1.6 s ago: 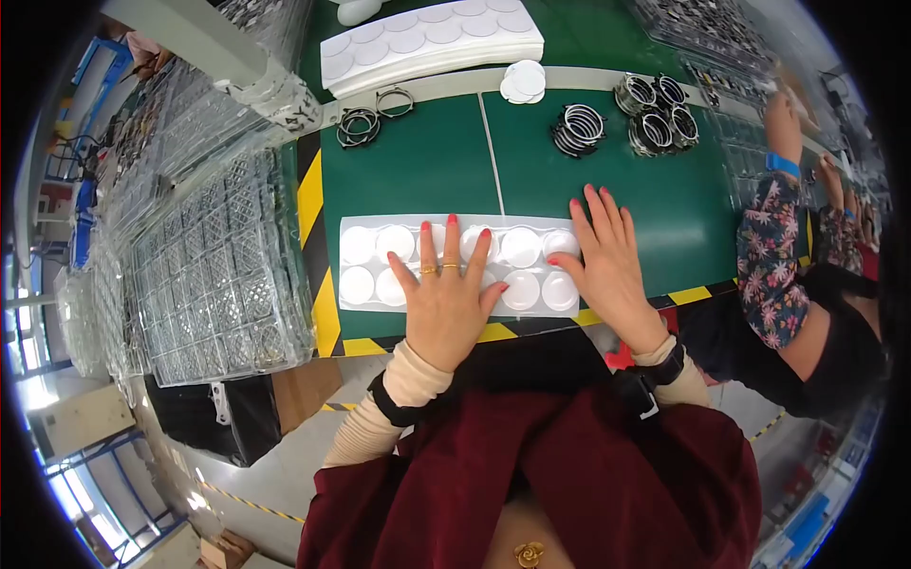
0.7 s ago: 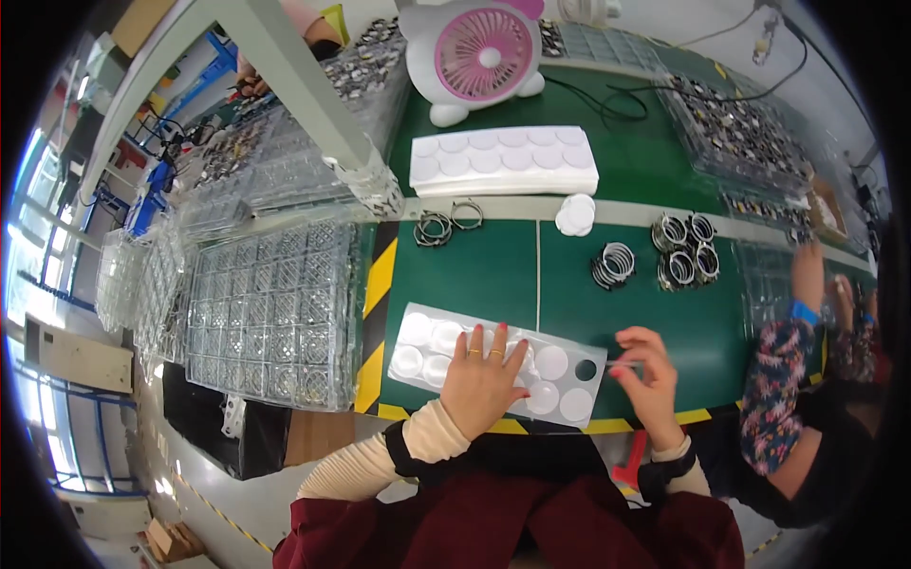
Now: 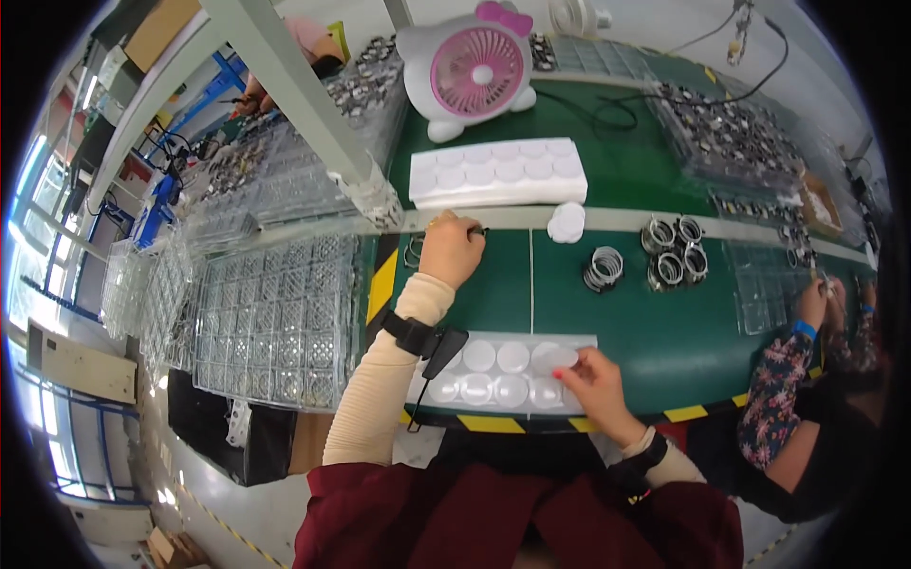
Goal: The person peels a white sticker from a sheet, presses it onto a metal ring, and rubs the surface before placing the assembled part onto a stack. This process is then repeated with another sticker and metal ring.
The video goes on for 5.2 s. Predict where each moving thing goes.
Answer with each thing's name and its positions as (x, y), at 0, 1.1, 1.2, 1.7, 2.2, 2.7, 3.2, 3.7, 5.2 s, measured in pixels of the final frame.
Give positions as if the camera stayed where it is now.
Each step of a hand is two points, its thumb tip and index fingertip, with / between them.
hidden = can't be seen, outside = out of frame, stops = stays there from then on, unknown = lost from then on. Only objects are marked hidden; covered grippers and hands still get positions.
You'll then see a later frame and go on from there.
round white sticker: (565, 361) (519, 279) (519, 278) (515, 282) (515, 283) (514, 284) (513, 283) (511, 283) (559, 225)
metal watch ring: (471, 232) (511, 279) (512, 281) (511, 284) (512, 281) (513, 283) (513, 281) (510, 282) (506, 264)
left hand: (470, 237)/(468, 229) (492, 258)/(511, 267) (495, 260)/(515, 270) (495, 262)/(515, 272) (494, 262)/(515, 272) (493, 261)/(515, 271) (495, 262)/(516, 270) (493, 264)/(513, 267) (490, 267)/(498, 265)
right hand: (556, 373)/(562, 365) (523, 280)/(522, 278) (522, 279)/(523, 278) (517, 282)/(530, 268) (515, 283)/(528, 273) (517, 286)/(528, 276) (504, 282)/(509, 270) (503, 288)/(505, 272) (565, 220)/(568, 205)

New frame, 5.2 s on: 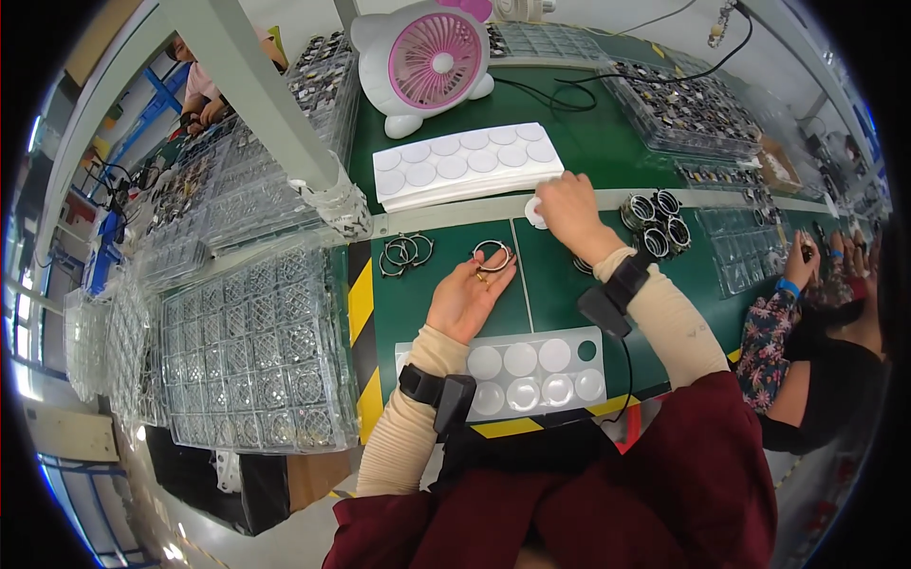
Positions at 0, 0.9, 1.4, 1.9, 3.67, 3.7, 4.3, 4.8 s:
metal watch ring: (492, 256) (600, 241) stops
round white sticker: (555, 353) (549, 353) (540, 345) (531, 336) (535, 243) stops
metal watch ring: (417, 249) (417, 249) (410, 248) (404, 247) (509, 255) (506, 254) (500, 260) (490, 280)
left hand: (474, 261)/(482, 258) (513, 360)/(500, 343) (507, 353)/(496, 335) (402, 245)/(406, 239) (474, 246)/(507, 247) (471, 246)/(507, 247) (470, 242)/(502, 238) (475, 277)/(476, 264)
right hand: (543, 203)/(544, 187) (557, 342)/(563, 305) (546, 377)/(528, 366) (526, 343)/(525, 334) (534, 243)/(528, 236) stops

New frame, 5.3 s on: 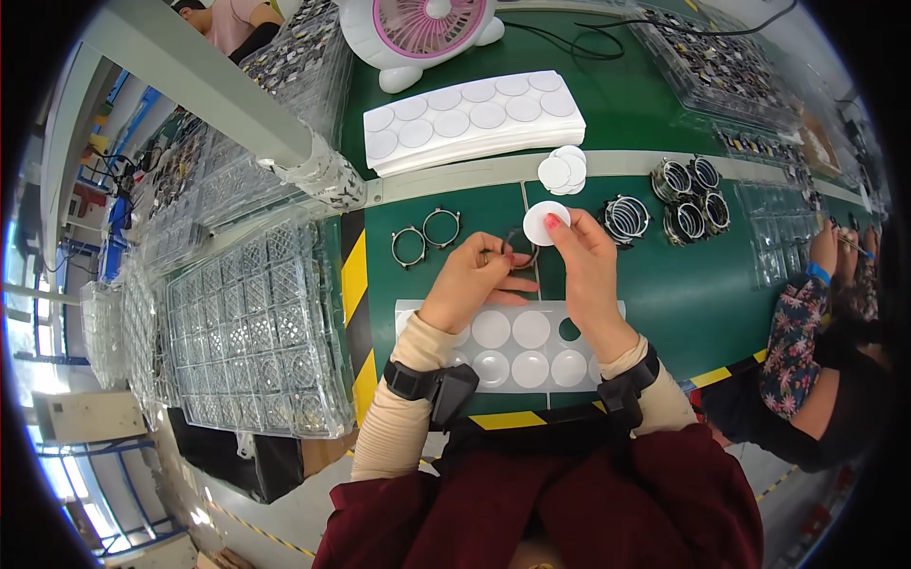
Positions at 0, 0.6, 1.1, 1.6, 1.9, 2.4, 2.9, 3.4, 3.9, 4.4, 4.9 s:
round white sticker: (547, 223) (517, 250) (521, 253) (519, 256) (518, 256) (516, 258) (510, 257) (504, 249) (516, 247) (558, 170) (563, 168)
metal watch ring: (520, 248) (513, 254) (518, 256) (519, 257) (518, 256) (517, 257) (511, 255) (504, 249) (499, 238) (516, 242) (628, 204)
left hand: (506, 258)/(507, 249) (484, 224)/(517, 231) (490, 227)/(519, 237) (490, 230)/(518, 241) (491, 228)/(519, 240) (489, 225)/(513, 233) (484, 224)/(509, 234) (480, 225)/(508, 231) (463, 225)/(483, 238) (493, 234)/(506, 242) (511, 233)/(546, 243)
right hand: (553, 219)/(542, 217) (520, 245)/(522, 240) (518, 250)/(535, 233) (518, 254)/(533, 243) (515, 255)/(530, 244) (507, 252)/(506, 239) (511, 254)/(509, 237) (511, 264)/(507, 228) (521, 243)/(523, 227) (567, 170)/(567, 148) (629, 234)/(639, 185)

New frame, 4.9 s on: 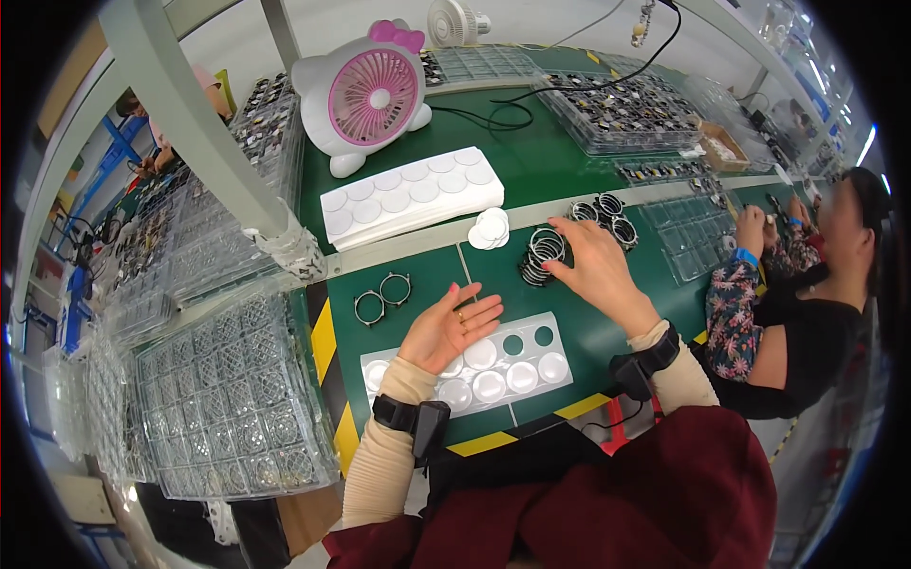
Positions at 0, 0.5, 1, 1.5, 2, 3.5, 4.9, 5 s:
sheet of round white stickers: (468, 370) (468, 370) (468, 370) (468, 370) (480, 358) (492, 354) (472, 351) (472, 351)
metal watch ring: (548, 245) (544, 256) (575, 225) stops
round white sticker: (480, 354) (480, 354) (480, 354) (480, 354) (492, 339) (497, 340) (478, 281) (476, 285)
metal watch ring: (394, 289) (394, 289) (394, 289) (394, 289) (394, 289) (388, 291) (468, 289) (469, 292)
stack of metal watch rings: (542, 259) (540, 264) (570, 232) stops
left hand: (455, 284)/(485, 289) (453, 290)/(476, 288) (457, 298)/(474, 296) (453, 297)/(474, 296) (459, 347)/(440, 344) (377, 273)/(380, 250) (438, 270)/(467, 272) (439, 276)/(468, 279)
right hand: (552, 266)/(553, 226) (551, 277)/(555, 239) (507, 298)/(501, 278) (531, 265)/(529, 246) (492, 348)/(499, 327) (478, 372)/(475, 361) (477, 283)/(473, 281) (471, 291)/(470, 280)

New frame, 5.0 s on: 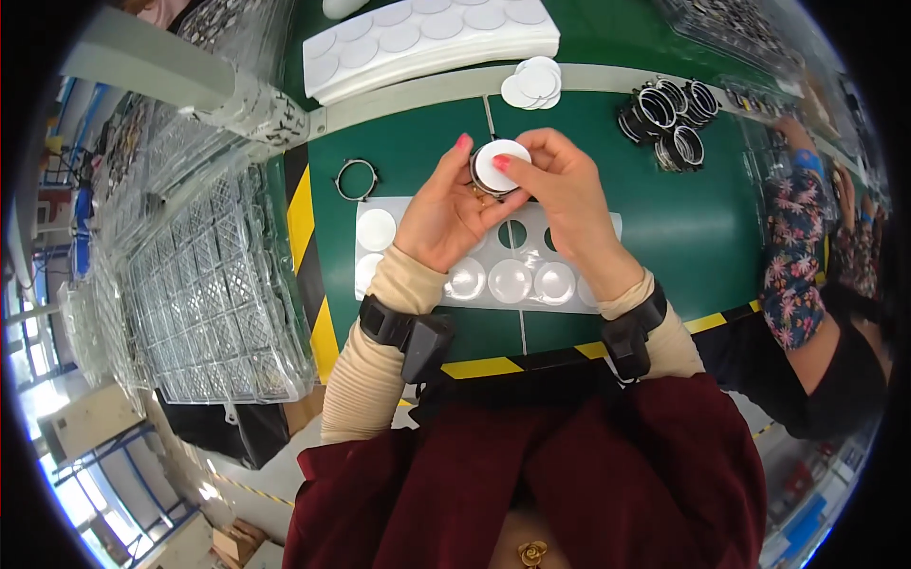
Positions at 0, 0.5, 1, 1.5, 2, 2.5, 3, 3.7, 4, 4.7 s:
round white sticker: (503, 165) (506, 172) (504, 174) (506, 183) (507, 189) (506, 188) (491, 173) (538, 79) (539, 87) (539, 87)
metal watch ring: (495, 169) (504, 175) (505, 175) (507, 183) (509, 189) (508, 188) (491, 174) (486, 166) (500, 177) (574, 129)
left hand: (455, 141)/(497, 150) (467, 144)/(506, 155) (469, 145)/(507, 157) (467, 152)/(503, 163) (475, 156)/(507, 165) (477, 157)/(508, 168) (456, 144)/(491, 151) (459, 154)/(472, 169) (467, 158)/(494, 169) (405, 142)/(431, 176)
right hand: (498, 168)/(499, 152) (502, 170)/(520, 141) (498, 169)/(512, 147) (485, 172)/(484, 165) (488, 187)/(489, 168) (494, 187)/(493, 169) (500, 191)/(496, 146) (542, 94)/(547, 78) (501, 201)/(506, 156) (471, 235)/(480, 185)

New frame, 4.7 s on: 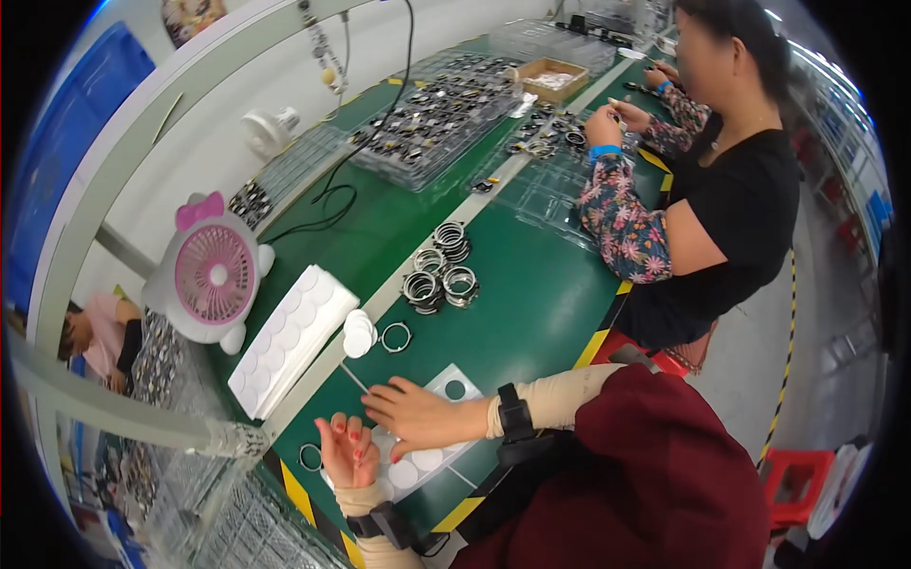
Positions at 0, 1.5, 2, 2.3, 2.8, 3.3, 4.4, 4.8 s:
left hand: (315, 418)/(338, 429) (316, 429)/(340, 437) (317, 429)/(340, 436) (318, 426)/(341, 433) (331, 428)/(352, 426) (322, 428)/(347, 432) stops
right hand: (396, 443)/(375, 412) (383, 442)/(381, 427) stops

